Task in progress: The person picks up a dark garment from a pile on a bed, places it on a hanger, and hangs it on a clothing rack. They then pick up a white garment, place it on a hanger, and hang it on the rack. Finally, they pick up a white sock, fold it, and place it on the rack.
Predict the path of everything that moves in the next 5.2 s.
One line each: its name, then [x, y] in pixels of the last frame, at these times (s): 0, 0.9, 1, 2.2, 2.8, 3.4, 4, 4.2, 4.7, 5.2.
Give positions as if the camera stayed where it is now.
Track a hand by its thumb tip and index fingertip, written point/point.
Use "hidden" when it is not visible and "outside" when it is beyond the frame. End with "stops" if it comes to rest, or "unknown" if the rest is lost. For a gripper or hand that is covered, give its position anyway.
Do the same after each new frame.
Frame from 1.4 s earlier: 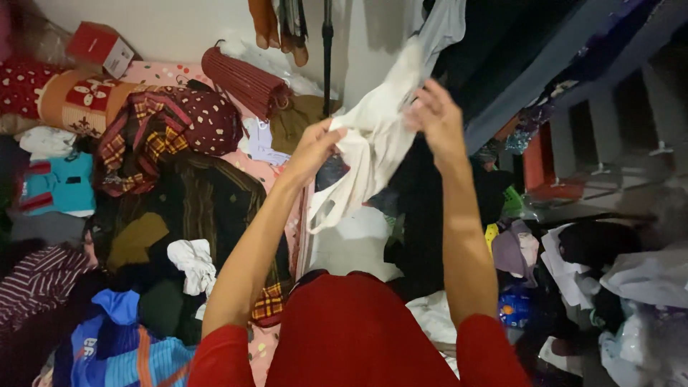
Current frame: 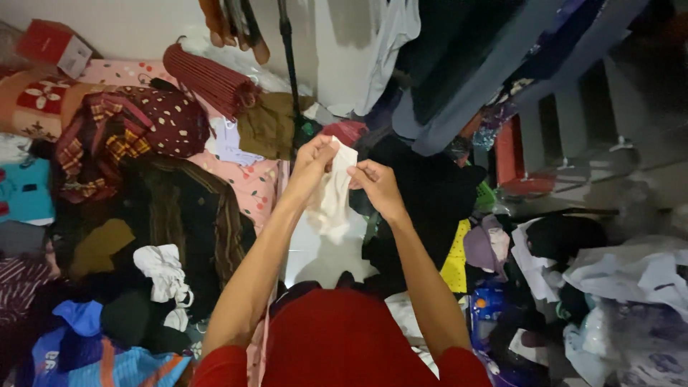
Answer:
white tank top: [334, 191] [377, 189] [377, 187] [368, 195] [346, 161] [304, 112] [284, 59] [280, 40] [224, 29] [234, 40]
left hand: [337, 146]/[340, 147] [366, 170]/[367, 170] [367, 175]/[365, 178] [383, 162]/[389, 140] [320, 130]/[320, 104] [226, 56]/[233, 55] outside outside outside outside
right hand: [347, 170]/[349, 174] [388, 146]/[386, 147] [393, 142]/[389, 143] [373, 178]/[371, 168] [405, 152]/[403, 155] [402, 48]/[399, 59] outside outside outside outside

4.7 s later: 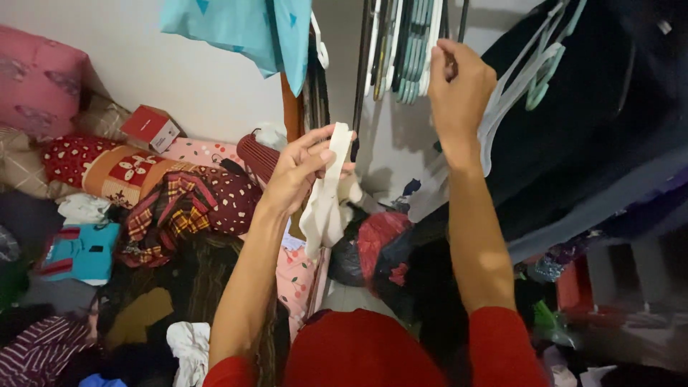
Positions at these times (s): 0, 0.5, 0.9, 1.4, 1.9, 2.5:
white tank top: [327, 196] [333, 206] [342, 198] [326, 197] [324, 215] [324, 212]
white plastic hanger: [432, 43] [432, 43] [427, 16] [434, 20] [450, 27] [448, 41]
left hand: [331, 155]/[340, 128] [330, 151]/[340, 130] [330, 150]/[341, 126] [325, 155]/[334, 131] [324, 159]/[335, 138] [310, 163]/[322, 142]
right hand: [438, 50]/[434, 51] [443, 34]/[440, 15] [422, 25]/[430, 15] [463, 31]/[462, 32] [467, 41]/[465, 42] outside

